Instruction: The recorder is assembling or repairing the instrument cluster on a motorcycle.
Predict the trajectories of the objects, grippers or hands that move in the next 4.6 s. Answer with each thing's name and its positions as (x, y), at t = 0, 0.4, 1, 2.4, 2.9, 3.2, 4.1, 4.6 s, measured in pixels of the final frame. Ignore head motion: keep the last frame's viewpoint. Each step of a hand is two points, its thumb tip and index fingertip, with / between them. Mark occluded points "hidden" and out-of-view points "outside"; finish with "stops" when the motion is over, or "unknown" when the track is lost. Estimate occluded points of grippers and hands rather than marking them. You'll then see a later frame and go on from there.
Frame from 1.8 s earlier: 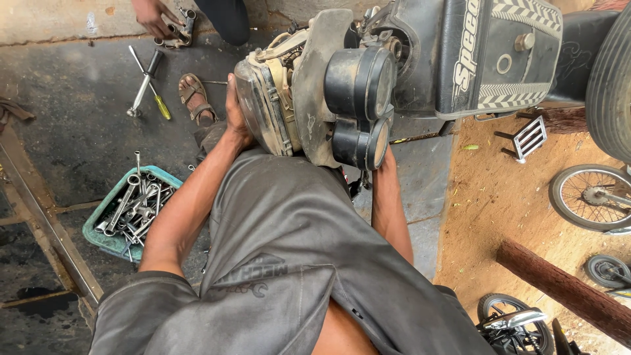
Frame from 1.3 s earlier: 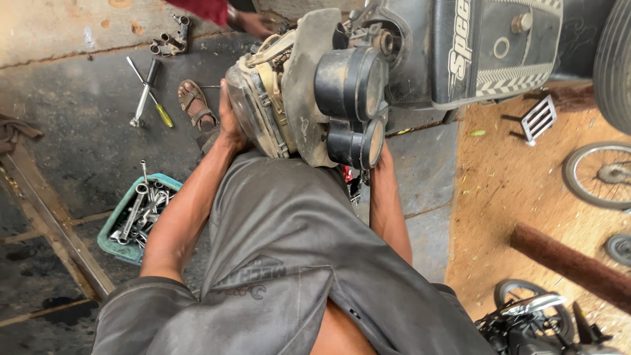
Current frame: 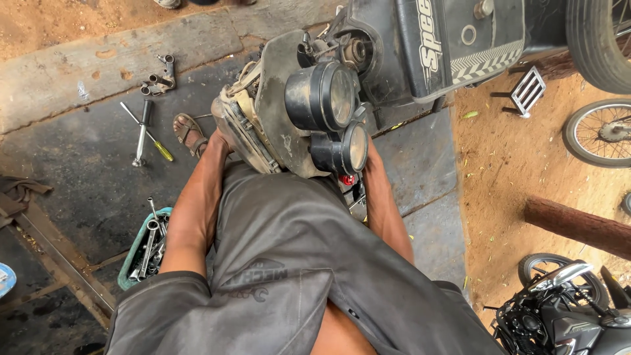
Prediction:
motorcycle headlight and twin-gauge assembly: (291, 108) (285, 104) (281, 101) (275, 106) (272, 105) stops
left hand: (241, 105)/(250, 104) (226, 100)/(243, 101) (220, 106)/(238, 107) (216, 109)/(230, 108) (215, 108)/(229, 105) (213, 108)/(226, 104) stops
right hand: (357, 122)/(345, 123) (340, 115)/(331, 118) (339, 116)/(331, 116) (335, 117)/(327, 114) stops

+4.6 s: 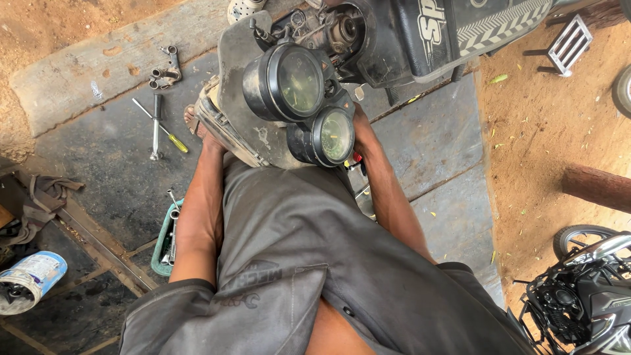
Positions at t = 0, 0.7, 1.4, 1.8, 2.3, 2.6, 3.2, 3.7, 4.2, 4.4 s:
right hand: (337, 104)/(330, 104) (337, 103)/(331, 100) (338, 102)/(332, 99) (338, 102)/(334, 96) (338, 102)/(334, 97) (340, 102)/(342, 94) (342, 100)/(334, 100) stops

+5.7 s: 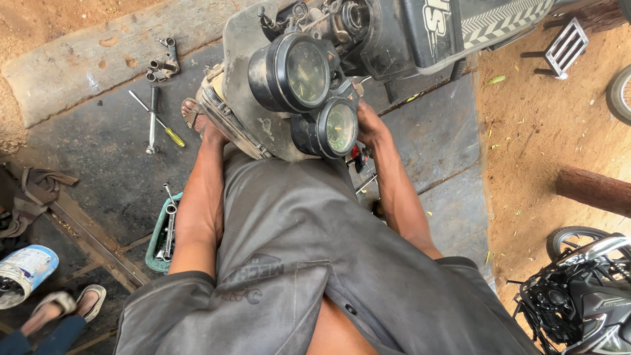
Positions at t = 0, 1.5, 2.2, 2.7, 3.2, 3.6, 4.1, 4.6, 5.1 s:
left hand: (221, 86)/(238, 80) (209, 97)/(224, 92) (197, 91)/(219, 82) (194, 88)/(221, 79) (200, 92)/(226, 85) (215, 94)/(230, 91) (212, 91)/(230, 87) (186, 78)/(210, 75) (210, 88)/(230, 86)
right hand: (351, 92)/(334, 100) (334, 112)/(331, 111) (332, 115)/(329, 116) (334, 113)/(331, 112) (333, 115)/(332, 115) (335, 117)/(334, 119) (333, 122)/(332, 121) (333, 124)/(334, 127) (333, 125)/(334, 129)

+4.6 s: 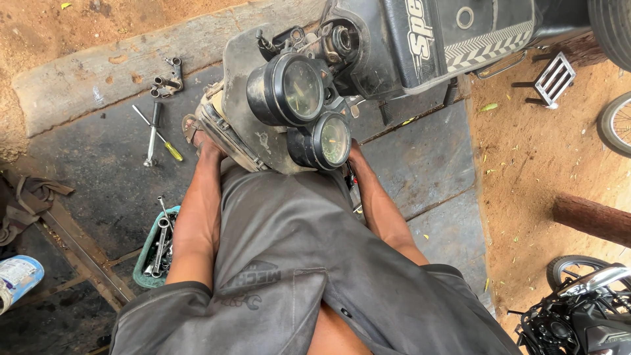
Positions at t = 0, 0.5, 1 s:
left hand: (195, 90)/(218, 87) (217, 100)/(236, 100) (220, 115)/(233, 115)

